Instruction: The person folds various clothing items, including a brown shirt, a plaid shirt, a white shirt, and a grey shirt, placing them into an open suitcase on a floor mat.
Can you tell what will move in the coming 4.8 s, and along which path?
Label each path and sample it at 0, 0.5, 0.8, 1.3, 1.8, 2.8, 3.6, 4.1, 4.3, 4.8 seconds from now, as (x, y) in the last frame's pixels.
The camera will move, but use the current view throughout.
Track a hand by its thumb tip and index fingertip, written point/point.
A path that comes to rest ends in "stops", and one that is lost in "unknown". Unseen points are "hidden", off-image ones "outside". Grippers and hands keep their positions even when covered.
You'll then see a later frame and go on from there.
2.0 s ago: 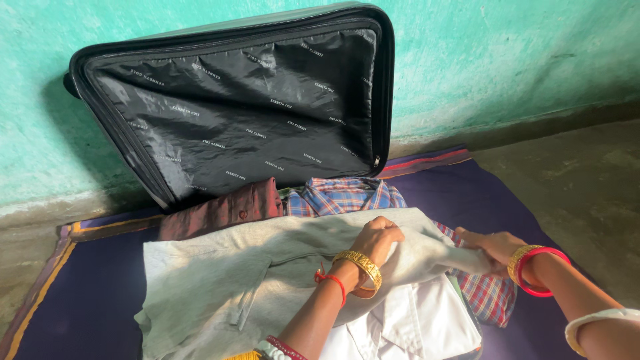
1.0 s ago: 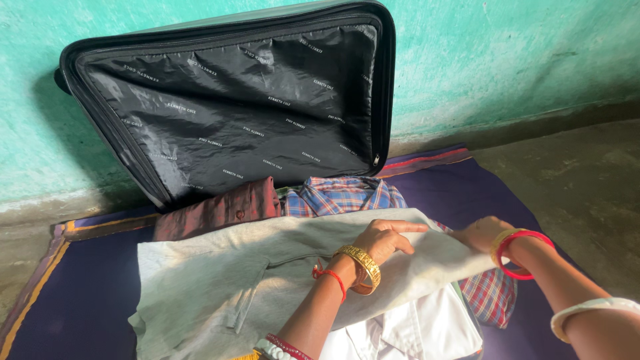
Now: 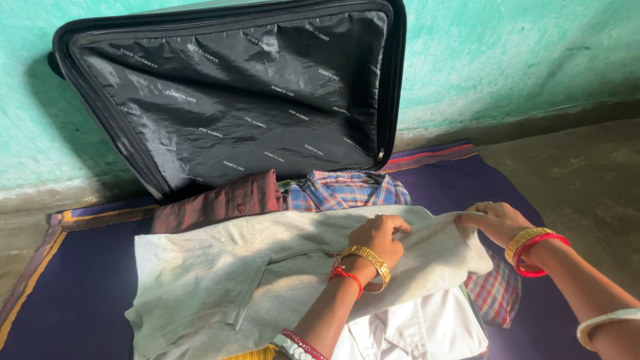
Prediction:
grey t-shirt: (292, 268) (292, 270) (296, 271) (284, 268) (246, 287) (250, 280) (230, 282) (235, 270) (243, 268) (232, 280)
left hand: (391, 243)/(407, 233) (424, 270)/(414, 228) (421, 271)/(419, 227) (363, 227)/(343, 203) (240, 189)/(266, 204) (188, 267)/(189, 258) (170, 292)/(136, 274) (141, 268)/(128, 249) (205, 291)/(189, 237) (167, 286)/(146, 253)
right hand: (460, 219)/(461, 222) (455, 241)/(461, 262) (445, 238)/(459, 263) (422, 194)/(427, 209) (250, 238)/(269, 224) (285, 227)/(279, 224) (175, 317)/(150, 284) (160, 331)/(154, 286) (186, 309)/(193, 271) (222, 264)/(218, 221)

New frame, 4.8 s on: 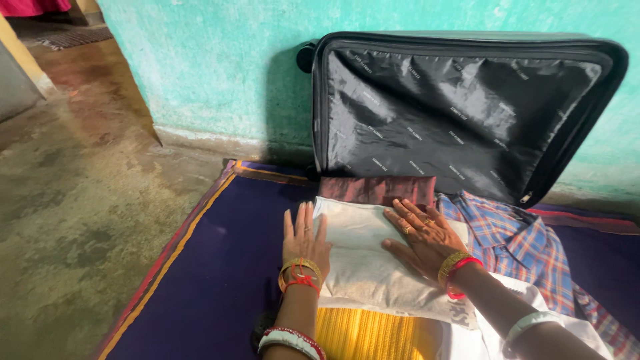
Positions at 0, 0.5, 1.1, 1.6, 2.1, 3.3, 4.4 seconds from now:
grey t-shirt: (385, 260) (381, 262) (390, 260) (439, 257) (443, 258) (385, 256) (398, 263)
left hand: (331, 244)/(322, 213) (418, 276)/(400, 226) (432, 260)/(406, 216) (403, 315)/(382, 222) (409, 237)/(367, 207) (362, 235)/(337, 226) (349, 214)/(345, 228)
right hand: (387, 243)/(389, 209) (441, 238)/(469, 252) (446, 229)/(459, 214) (504, 238)/(521, 239) (484, 224)/(488, 240) (386, 244)/(423, 207) (412, 257)/(408, 253)

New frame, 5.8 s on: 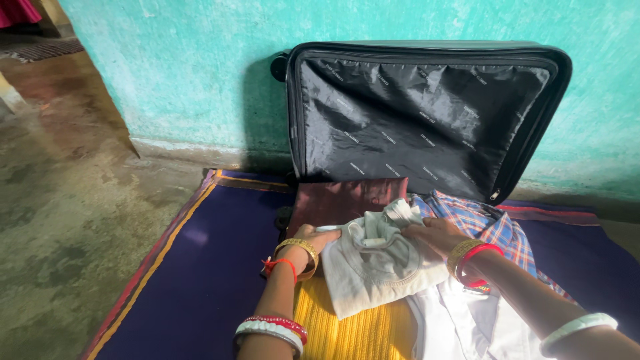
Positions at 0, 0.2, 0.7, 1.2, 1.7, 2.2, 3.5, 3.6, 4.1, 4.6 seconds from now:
grey t-shirt: (380, 262) (360, 258) (328, 303) (338, 312) (345, 294) stops
left hand: (340, 231)/(323, 237) (326, 216)/(314, 224) (302, 264)/(286, 251) (318, 243)/(312, 224) (377, 257)/(353, 213) (379, 258)/(355, 215) (465, 355)/(483, 274) (463, 359)/(482, 277) outside/(482, 283) outside/(475, 284)
right hand: (404, 230)/(413, 228) (390, 234)/(387, 237) (365, 303)/(369, 292) (367, 304)/(385, 281) (374, 294)/(383, 216) (376, 297)/(379, 212) outside/(558, 341) outside/(545, 349) outside/(521, 335) outside/(526, 337)

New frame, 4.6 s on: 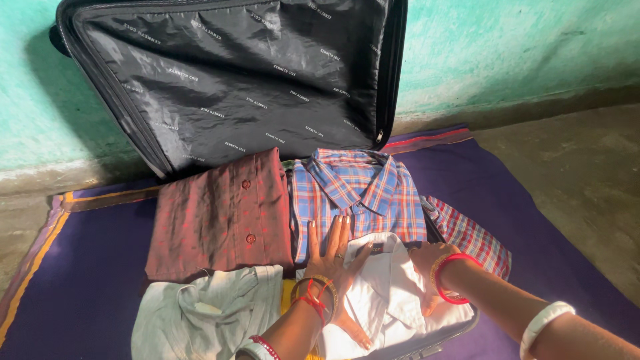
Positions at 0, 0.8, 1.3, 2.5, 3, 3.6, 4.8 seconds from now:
red checked garment: (470, 237) (488, 246) (476, 236) (477, 227) (504, 173) (306, 81) (266, 155)
left hand: (356, 348)/(369, 241) (460, 258)/(461, 233) (495, 286)/(492, 267) (472, 256)/(473, 242) (436, 224)/(421, 188) (333, 110)/(249, 77) (258, 100)/(231, 122)
right hand: (431, 319)/(425, 268) (458, 239)/(459, 236) (496, 279)/(504, 272) (492, 214)/(495, 219) (517, 80)/(521, 81) outside (288, 196)/(282, 109)

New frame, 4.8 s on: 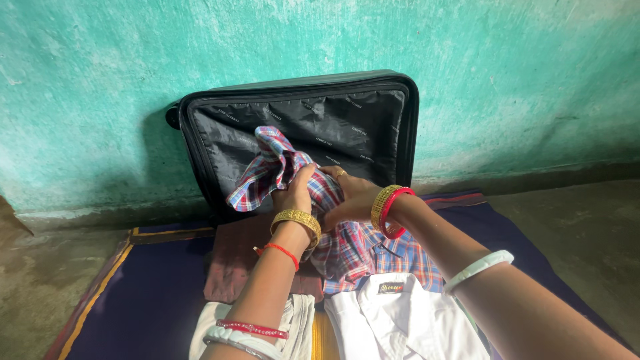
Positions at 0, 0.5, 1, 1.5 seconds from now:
red checked garment: (315, 200) (339, 210) (357, 218) (367, 219)
left hand: (309, 164)/(285, 176) (341, 180)/(319, 183) (325, 166)/(329, 179) (328, 197)/(286, 182)
right hand: (326, 231)/(324, 170) (361, 205)/(354, 187) (368, 197)/(368, 199) (391, 172)/(391, 186)

